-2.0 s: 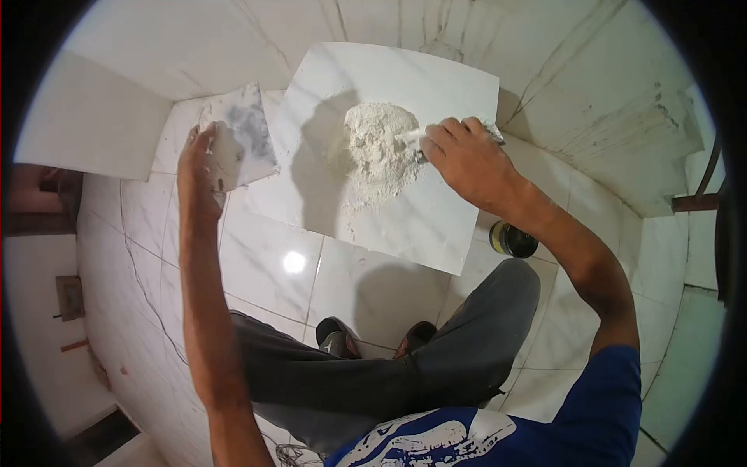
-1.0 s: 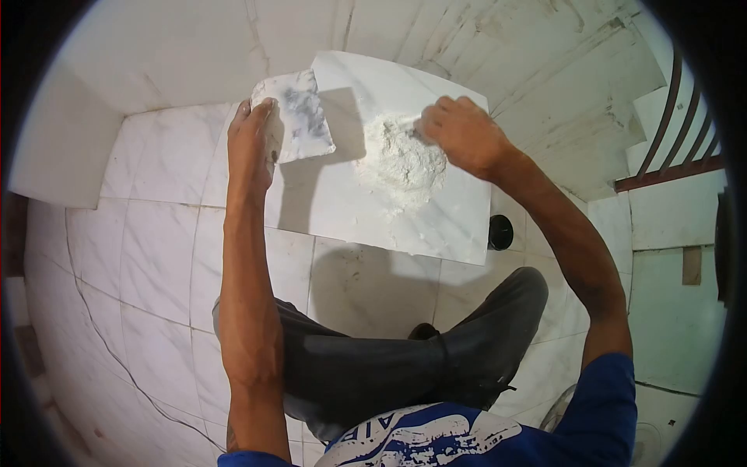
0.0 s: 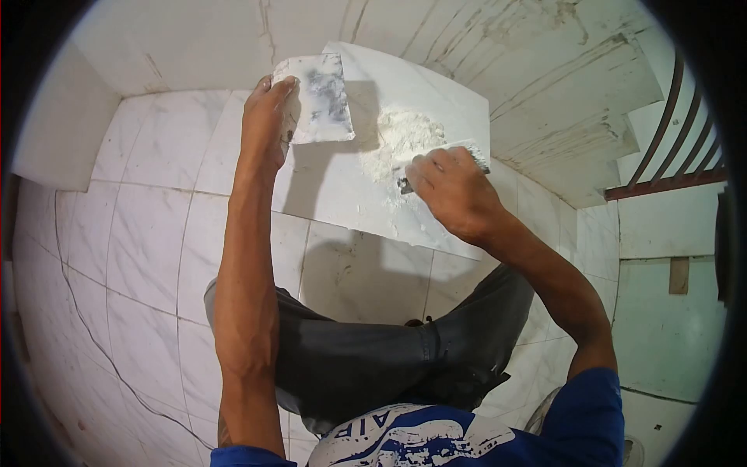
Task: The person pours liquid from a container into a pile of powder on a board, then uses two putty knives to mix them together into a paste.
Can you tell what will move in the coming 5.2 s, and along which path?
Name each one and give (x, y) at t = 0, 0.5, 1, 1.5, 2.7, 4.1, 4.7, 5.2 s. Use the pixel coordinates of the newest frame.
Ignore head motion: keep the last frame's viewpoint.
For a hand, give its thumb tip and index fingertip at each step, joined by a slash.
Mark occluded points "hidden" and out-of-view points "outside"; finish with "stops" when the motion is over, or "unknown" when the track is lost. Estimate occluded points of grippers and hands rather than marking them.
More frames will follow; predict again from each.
dark steel putty knife: (441, 166) (428, 189) (446, 184) (419, 167) (412, 158) (451, 177) (419, 106) (404, 134)
pile of white plaster mix: (406, 149) (408, 154) (405, 158) (404, 155) (401, 145) (409, 162) (405, 163) (398, 168)
right hand: (424, 190)/(418, 173) (440, 213)/(429, 186) (453, 214)/(445, 187) (431, 189)/(422, 165) (400, 180)/(400, 179) (468, 191)/(449, 178) (447, 117)/(428, 109) (425, 142)/(409, 140)

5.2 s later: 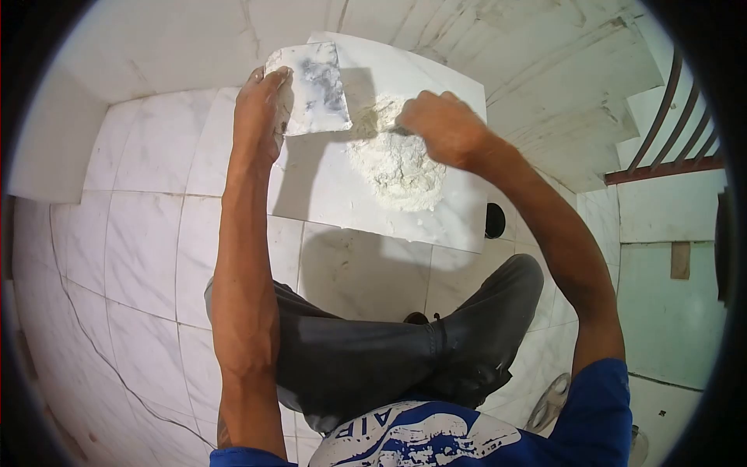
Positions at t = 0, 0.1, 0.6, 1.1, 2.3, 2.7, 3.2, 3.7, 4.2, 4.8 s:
light grey plaster-coated putty knife: (310, 89) (309, 89) (309, 90) (313, 90) (403, 99) (478, 117) (461, 112) (447, 142) (449, 158) (365, 89)
dark steel putty knife: (403, 121) (409, 117) (438, 175) (454, 195) (478, 174) (479, 163) (521, 166) (530, 164) (494, 161) (481, 136)
pile of white plaster mix: (398, 158) (398, 156) (403, 151) (405, 152) (429, 157) (415, 123) (450, 160) (449, 140) (438, 123) (421, 106)
left hand: (282, 70)/(288, 64) (282, 71)/(286, 67) (283, 69)/(286, 68) (287, 71)/(291, 69) (396, 79)/(378, 58) (471, 134)/(476, 107) (433, 125)/(443, 105) (415, 158)/(440, 152) (416, 180)/(442, 179) (333, 69)/(325, 61)
right hand: (426, 130)/(409, 128) (433, 126)/(418, 123) (454, 191)/(440, 173) (471, 216)/(456, 193) (491, 148)/(495, 166) (481, 140)/(479, 151) (541, 156)/(535, 161) (548, 187)/(545, 173) (511, 168)/(493, 155) (500, 117)/(486, 116)

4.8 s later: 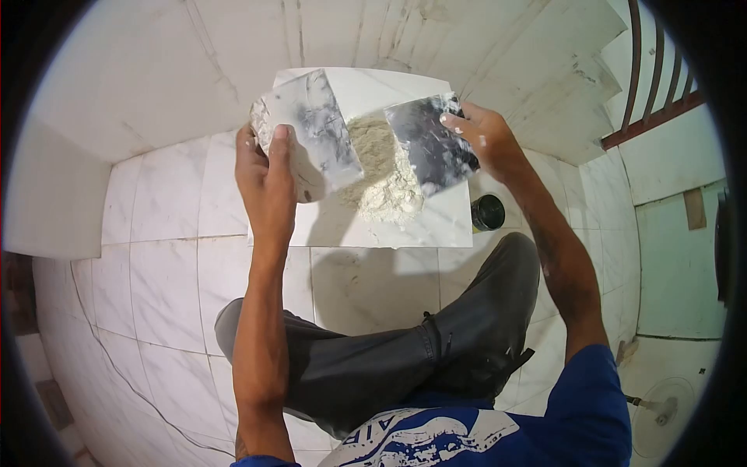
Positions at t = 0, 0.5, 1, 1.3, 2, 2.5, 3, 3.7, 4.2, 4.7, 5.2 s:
light grey plaster-coated putty knife: (309, 134) (376, 168) (377, 175) (370, 162) (342, 150) (336, 157) (345, 166) (346, 133) (283, 141) (283, 141) (349, 138)
dark steel putty knife: (432, 142) (417, 155) (430, 193) (437, 205) (402, 185) (388, 183) (414, 135) (431, 133) (466, 172) (456, 232) (407, 188)
left hand: (277, 127)/(274, 118) (357, 144)/(366, 146) (354, 151)/(365, 157) (345, 144)/(354, 146) (325, 127)/(325, 132) (320, 134)/(321, 136) (322, 136)/(317, 133) (332, 143)/(331, 117) (263, 118)/(254, 110) (259, 119)/(252, 111) (344, 126)/(330, 102)
right hand: (444, 120)/(435, 121) (416, 123)/(403, 134) (424, 158)/(418, 174) (430, 167)/(424, 183) (435, 205)/(414, 189) (415, 202)/(398, 188) (428, 147)/(415, 136) (453, 144)/(443, 132) (473, 155)/(475, 151) (467, 216)/(473, 219) (420, 170)/(427, 177)

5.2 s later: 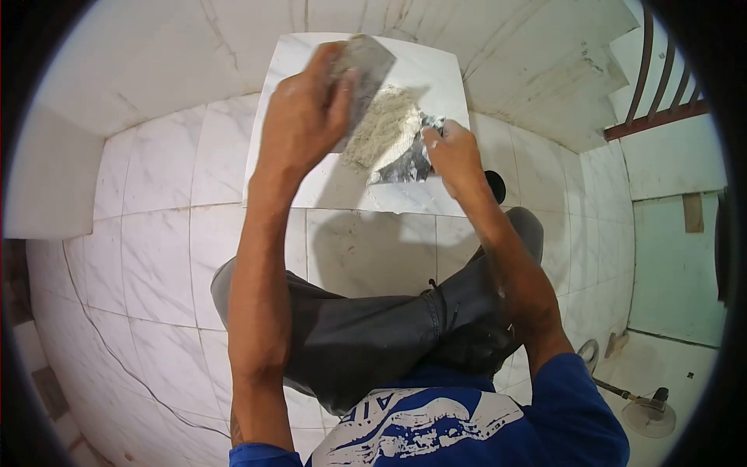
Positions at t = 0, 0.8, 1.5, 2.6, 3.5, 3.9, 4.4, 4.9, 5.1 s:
light grey plaster-coated putty knife: (357, 89) (344, 84) (378, 87) (326, 82) (355, 76) (338, 79) (335, 77) (358, 86) (343, 85)
dark steel putty knife: (411, 152) (465, 150) (413, 117) (423, 127) (412, 112) (419, 187) (394, 130) (400, 116) (446, 118)
pile of white plaster mix: (381, 131) (377, 122) (378, 143) (372, 125) (363, 141) (368, 124) (363, 115) (359, 138) (368, 114)
left hand: (354, 75)/(339, 53) (337, 60)/(324, 41) (373, 70)/(358, 54) (313, 56)/(299, 44) (351, 67)/(336, 50) (331, 58)/(314, 42) (328, 52)/(313, 34) (355, 71)/(343, 48) (339, 69)/(326, 50)
right hand: (425, 134)/(431, 142) (476, 134)/(477, 140) (413, 97)/(418, 94) (420, 111)/(416, 110) (417, 89)/(418, 86) (431, 176)/(429, 168) (409, 113)/(405, 116) (415, 98)/(416, 94) (453, 98)/(453, 100)

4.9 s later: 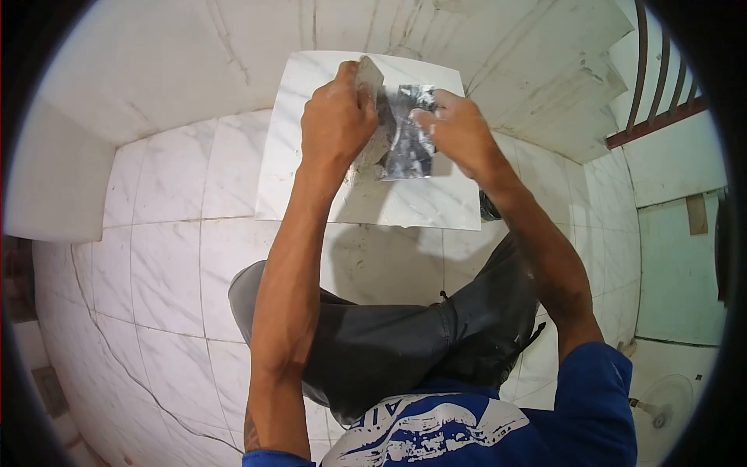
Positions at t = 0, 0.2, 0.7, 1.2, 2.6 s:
light grey plaster-coated putty knife: (370, 105) (356, 104) (329, 95) (365, 103) (345, 92)
dark steel putty knife: (409, 133) (452, 134) (416, 141) (403, 123) (390, 108)
pile of white plaster mix: (371, 154) (380, 131) (374, 131) (378, 142) (369, 134)
left hand: (367, 90)/(356, 68) (352, 88)/(339, 69) (318, 71)/(303, 60) (358, 80)/(345, 65) (338, 79)/(321, 70)
right hand: (423, 116)/(423, 112) (458, 115)/(458, 117) (417, 124)/(415, 122) (403, 100)/(406, 97) (380, 87)/(382, 87)

